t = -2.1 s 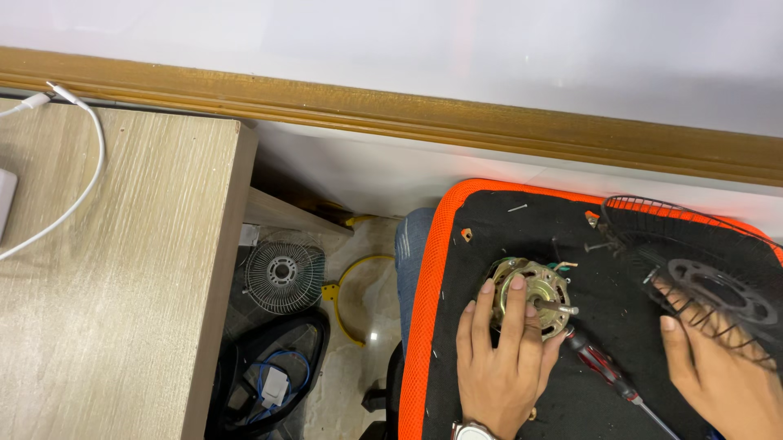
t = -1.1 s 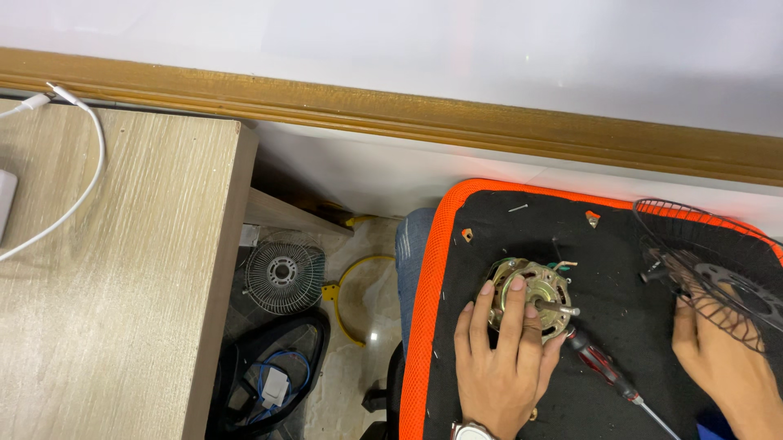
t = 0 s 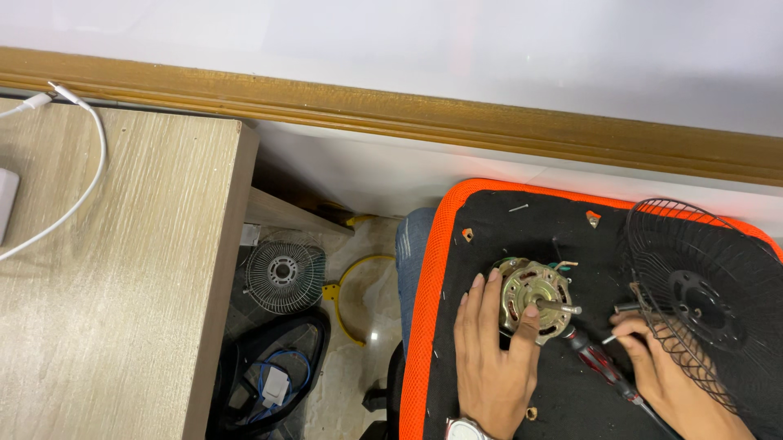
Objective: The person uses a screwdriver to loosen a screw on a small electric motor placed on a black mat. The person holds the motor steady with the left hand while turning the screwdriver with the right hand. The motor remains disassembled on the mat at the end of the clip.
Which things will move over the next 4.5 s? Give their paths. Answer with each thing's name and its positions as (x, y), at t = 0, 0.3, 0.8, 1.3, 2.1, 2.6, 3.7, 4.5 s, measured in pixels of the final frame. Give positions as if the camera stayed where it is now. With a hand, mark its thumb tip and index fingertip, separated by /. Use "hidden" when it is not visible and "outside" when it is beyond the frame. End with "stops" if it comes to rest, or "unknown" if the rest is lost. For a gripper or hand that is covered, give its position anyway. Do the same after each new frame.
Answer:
small brass-colored electric motor: (532, 299) (533, 299) (532, 299) (553, 313) (554, 311) (554, 311) (554, 311) (540, 300)
red and black screwdriver: (615, 380) (600, 400) (589, 399) stops
black wire fan grille: (706, 307) (692, 308) (693, 307) (690, 304) (683, 302) (683, 302) (683, 302) (709, 307)
long silver screw: (612, 339) (590, 362) (591, 371) (592, 381) (579, 361) (573, 356) (576, 350) hidden
left hand: (531, 330)/(530, 301) (532, 331)/(530, 304) (529, 330)/(531, 303) (558, 355)/(545, 313) (565, 360)/(554, 311) (563, 358)/(554, 310) (561, 358)/(556, 308) (558, 342)/(532, 300)
right hand: (622, 354)/(622, 344) (595, 369)/(587, 353) (604, 389)/(581, 364) (600, 388)/(585, 369) (592, 365)/(601, 357) (574, 356)/(586, 346) (594, 349)/(601, 339) (611, 338)/(602, 295)

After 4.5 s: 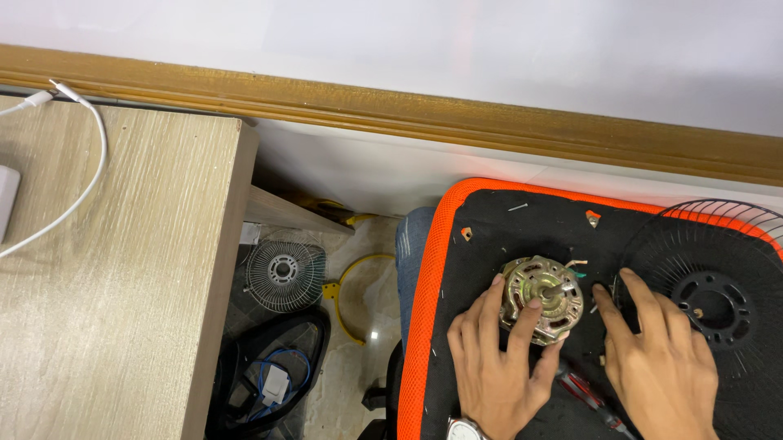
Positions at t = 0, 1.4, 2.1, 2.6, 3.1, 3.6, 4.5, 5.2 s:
red and black screwdriver: (595, 402) (595, 402) (595, 402) (595, 402) (595, 402) (595, 402) (588, 396) (667, 417)
black wire fan grille: (711, 307) (664, 307) stops
long silver screw: (596, 307) (624, 358) (573, 348) (567, 345) (554, 340) (551, 342) (543, 344) hidden
left hand: (559, 342)/(532, 299) (545, 351)/(538, 299) (541, 348)/(537, 293) (540, 350)/(540, 293) (540, 347)/(536, 290) (537, 344)/(537, 289) (549, 350)/(541, 295) (545, 351)/(545, 301)
right hand: (612, 338)/(603, 295) (627, 358)/(629, 349) (583, 356)/(596, 342) (578, 349)/(590, 337) (573, 346)/(579, 333) (569, 349)/(571, 335) (570, 405)/(590, 365) (722, 423)/(684, 396)

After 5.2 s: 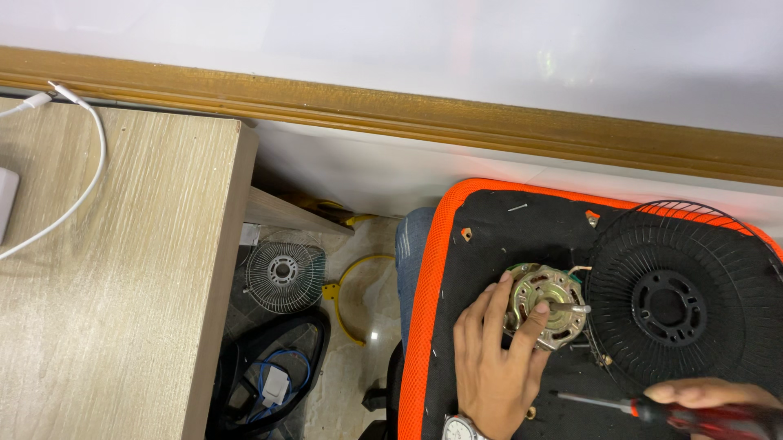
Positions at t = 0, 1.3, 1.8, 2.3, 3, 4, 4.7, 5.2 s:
right hand: (722, 422)/(684, 395) (682, 412)/(671, 387) (674, 415)/(668, 386) (672, 420)/(668, 390) (708, 435)/(705, 397) (716, 425)/(728, 400) (708, 387)/(743, 396) (689, 386)/(709, 375)

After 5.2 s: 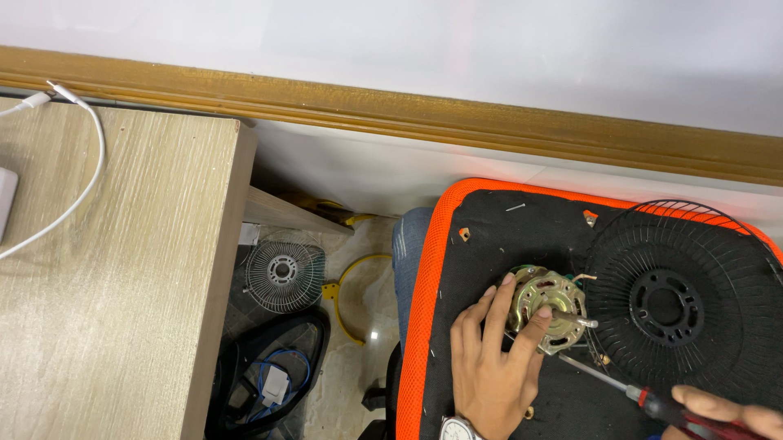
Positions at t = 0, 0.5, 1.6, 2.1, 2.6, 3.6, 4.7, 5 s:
red and black screwdriver: (662, 408) (659, 417) (677, 390) (674, 401) (674, 397) (672, 406) stops
right hand: (690, 387)/(709, 376) (709, 403)/(702, 386) (765, 431)/(752, 435) (770, 428)/outside outside/(770, 432) (772, 430)/outside (757, 434)/outside (763, 419)/outside

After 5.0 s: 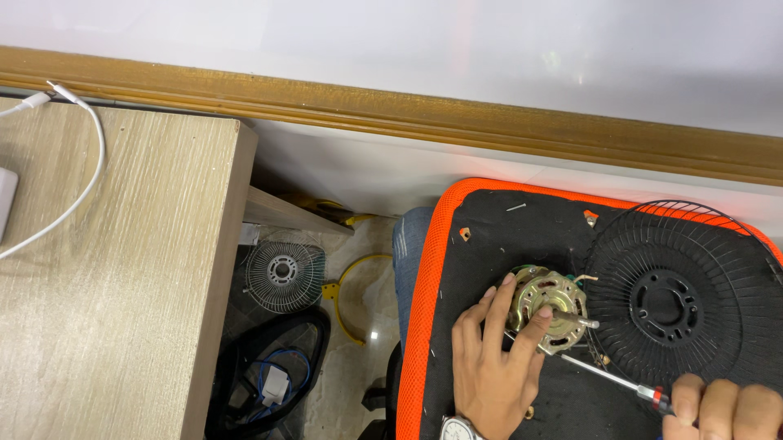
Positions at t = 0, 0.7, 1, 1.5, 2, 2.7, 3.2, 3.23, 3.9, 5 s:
red and black screwdriver: (674, 406) (671, 407) (673, 404) (673, 402) (675, 401) (671, 405) (672, 408) (672, 407) (677, 400) (654, 398)
right hand: (763, 418)/outside (762, 433)/outside (759, 419)/(749, 436) (770, 414)/(752, 434) (775, 419)/outside (772, 430)/outside (771, 428)/outside (772, 429)/outside (762, 433)/(757, 433) outside/(748, 420)

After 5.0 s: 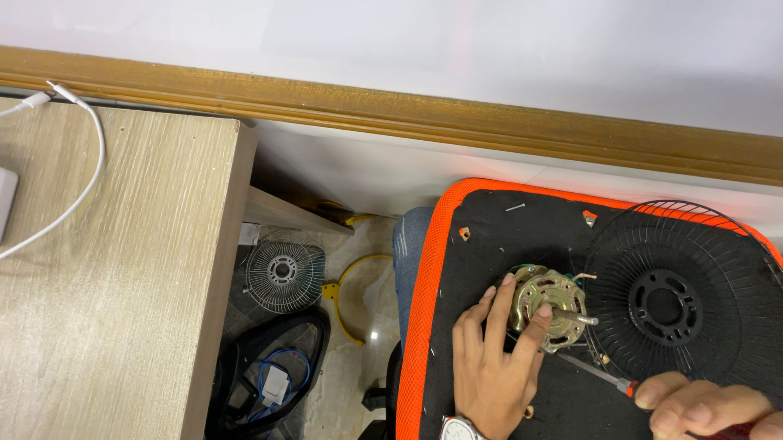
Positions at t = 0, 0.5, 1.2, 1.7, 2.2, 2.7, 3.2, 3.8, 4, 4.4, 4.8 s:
red and black screwdriver: (653, 400) (661, 398) (659, 402) (662, 411) (662, 402) (663, 391) (662, 407) (653, 413) (659, 415) (648, 420) (641, 425)
left hand: (537, 348)/(547, 308) (534, 350)/(545, 309) (535, 350)/(546, 311) (535, 351)/(545, 311) (533, 352)/(545, 311) (535, 355)/(544, 310) (534, 355)/(545, 310) (533, 355)/(544, 311) (533, 358)/(545, 308) (531, 357)/(531, 292) (531, 354)/(535, 291)
right hand: outside/(748, 421) (680, 398)/(674, 381) (743, 436)/(739, 405) (736, 431)/(739, 402) (735, 431)/(740, 402) (738, 425)/(743, 396) (732, 431)/(738, 401) (739, 438)/(742, 407) (737, 438)/(741, 407) outside/(730, 410) outside/(728, 414)

